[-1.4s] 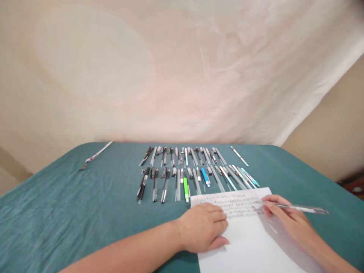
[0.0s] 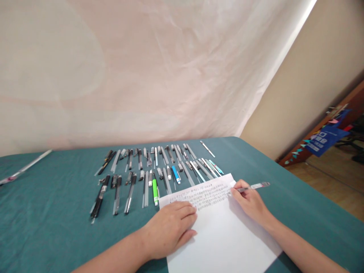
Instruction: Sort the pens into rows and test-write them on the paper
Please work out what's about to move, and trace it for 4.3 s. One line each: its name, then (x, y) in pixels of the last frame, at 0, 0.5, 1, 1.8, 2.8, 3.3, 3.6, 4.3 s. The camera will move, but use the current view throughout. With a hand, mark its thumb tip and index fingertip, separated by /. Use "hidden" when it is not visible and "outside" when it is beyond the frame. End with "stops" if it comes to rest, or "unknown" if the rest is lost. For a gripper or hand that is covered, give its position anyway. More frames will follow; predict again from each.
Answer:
clear pen with pink label: (250, 187) (250, 187) (251, 187) (249, 187) (214, 207) (174, 194) (168, 181) (206, 144)
left hand: (195, 235)/(201, 221) (195, 235)/(201, 221) (195, 235)/(201, 221) (195, 236)/(201, 221) (193, 234)/(203, 212) (185, 220)/(189, 213) (185, 222)/(188, 205) (179, 218)/(187, 196)
right hand: (233, 191)/(235, 195) (233, 190)/(236, 195) (234, 189)/(237, 195) (234, 190)/(236, 195) (202, 191)/(198, 189) (171, 182)/(172, 181) (178, 176)/(170, 164) (204, 143)/(203, 143)

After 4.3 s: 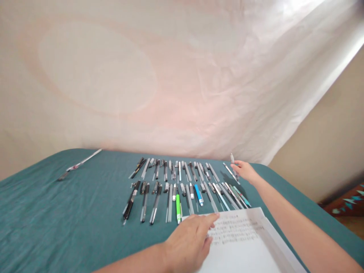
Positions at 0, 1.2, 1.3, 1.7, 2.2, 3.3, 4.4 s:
clear pen with pink label: (235, 167) (232, 173) (232, 173) hidden hidden (231, 174) (231, 174)
frosted gray pen barrel: (214, 172) (214, 172) (214, 172) (214, 172) (220, 170) (188, 187) (179, 182)
black ink refill: hidden hidden hidden hidden (221, 173) (191, 205) (205, 192)
left hand: (208, 242)/(219, 220) (207, 242)/(219, 228) (207, 242)/(219, 228) (206, 241)/(218, 228) (206, 242)/(219, 227) (186, 182)/(185, 185) (177, 178)/(179, 184)
right hand: (231, 165)/(230, 164) (230, 173)/(231, 173) (230, 173)/(232, 173) (215, 171)/(218, 168) (220, 174)/(221, 174) (203, 220)/(202, 223) (216, 198)/(210, 203)

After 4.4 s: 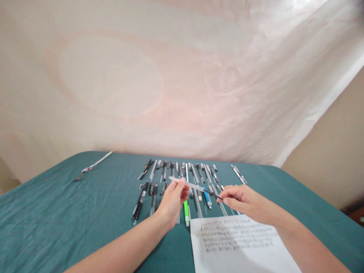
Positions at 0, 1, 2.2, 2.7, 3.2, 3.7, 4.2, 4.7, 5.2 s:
frosted gray pen barrel: (187, 184) (200, 197) (199, 199) (202, 200) (199, 200) stops
small black pen end plug: (216, 169) (217, 170) (220, 202) (222, 204) (219, 204) (216, 205) (215, 203) (216, 203) (217, 205)
left hand: (185, 180)/(187, 186) (197, 198)/(200, 196) (197, 198)/(199, 195) (199, 198)/(201, 197) (199, 198)/(201, 198) (197, 198)/(201, 199) stops
right hand: (225, 201)/(220, 206) (221, 172)/(217, 170) (224, 202)/(220, 201) (227, 209)/(223, 203) (225, 205)/(220, 205) (221, 205)/(219, 205) (220, 206)/(218, 204) (220, 204)/(222, 212) (220, 204)/(222, 216)

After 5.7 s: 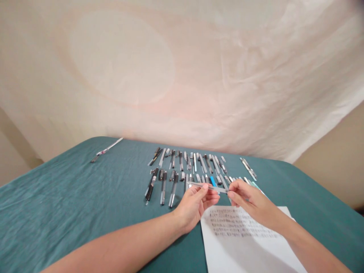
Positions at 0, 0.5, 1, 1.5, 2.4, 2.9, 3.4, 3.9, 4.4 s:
frosted gray pen barrel: (209, 187) (209, 186) (208, 185) (228, 210) (326, 226) (328, 233) (322, 234) stops
small black pen end plug: (227, 192) (227, 190) (227, 190) (238, 236) outside outside (363, 244) stops
left hand: (207, 185)/(213, 188) (207, 185)/(211, 187) (208, 184)/(210, 186) (228, 198)/(229, 213) (246, 266)/(252, 241) (243, 261)/(252, 240) stops
right hand: (230, 194)/(230, 197) (231, 195)/(231, 198) (230, 195)/(232, 208) (239, 196)/(224, 184) (292, 216)/(291, 222) (296, 224)/(297, 232) (294, 227)/(296, 234) (294, 227)/(299, 236) (295, 227)/(300, 237)

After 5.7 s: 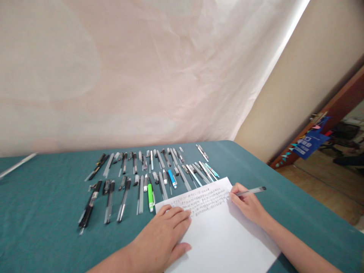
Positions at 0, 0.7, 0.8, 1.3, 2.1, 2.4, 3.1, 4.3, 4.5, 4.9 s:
frosted gray pen barrel: (246, 193) (247, 192) (247, 189) (201, 160) (182, 147) (159, 197) (137, 232) (140, 242) (144, 242) (140, 217)
small black pen end plug: (264, 188) (265, 186) (265, 185) (213, 168) (190, 153) (200, 210) (216, 219) (209, 236) (210, 237) (199, 214)
clear pen cap: (181, 149) (181, 149) (181, 149) (181, 149) (182, 150) (167, 182) (152, 195) (157, 200) (157, 201) (151, 193)
right hand: (232, 194)/(234, 199) (231, 194)/(234, 200) (232, 192)/(235, 198) (196, 162)/(194, 161) (183, 151)/(183, 148) (173, 184)/(173, 181) (179, 201)/(166, 192) (170, 212)/(156, 209) (171, 212)/(158, 211) (168, 207)/(159, 200)

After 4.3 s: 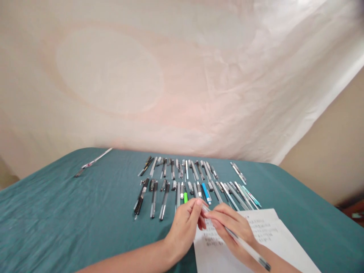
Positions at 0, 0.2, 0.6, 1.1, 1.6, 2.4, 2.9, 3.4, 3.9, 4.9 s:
frosted gray pen barrel: (233, 236) (237, 238) (232, 217) (216, 189) (249, 166) (244, 171) (242, 168) stops
small black pen end plug: (267, 266) (268, 269) (251, 237) (232, 198) (256, 178) hidden hidden hidden hidden hidden
clear pen cap: (204, 208) (205, 208) (199, 199) (187, 187) (238, 156) (236, 164) (236, 164) (236, 164) hidden hidden
clear pen barrel: hidden hidden hidden (216, 170) (216, 170) (216, 170) (216, 170) (217, 168) (217, 162) (213, 179)
black ink refill: hidden hidden hidden hidden hidden hidden hidden (215, 168) (215, 163) (220, 158)
left hand: (201, 201)/(209, 214) (203, 202)/(210, 211) (194, 191)/(201, 203) (187, 185)/(191, 189) (194, 192)/(195, 188) (194, 195)/(196, 191) (194, 193)/(195, 191) (194, 194)/(196, 192) (195, 195)/(198, 193) (203, 199)/(202, 202)
right hand: (217, 223)/(204, 215) (217, 224)/(206, 218) (215, 218)/(207, 208) (226, 198)/(223, 200) (254, 176)/(253, 180) (249, 178)/(250, 183) (220, 171)/(222, 168) (219, 174)/(220, 173) (216, 169)/(215, 171) (216, 164)/(212, 167)

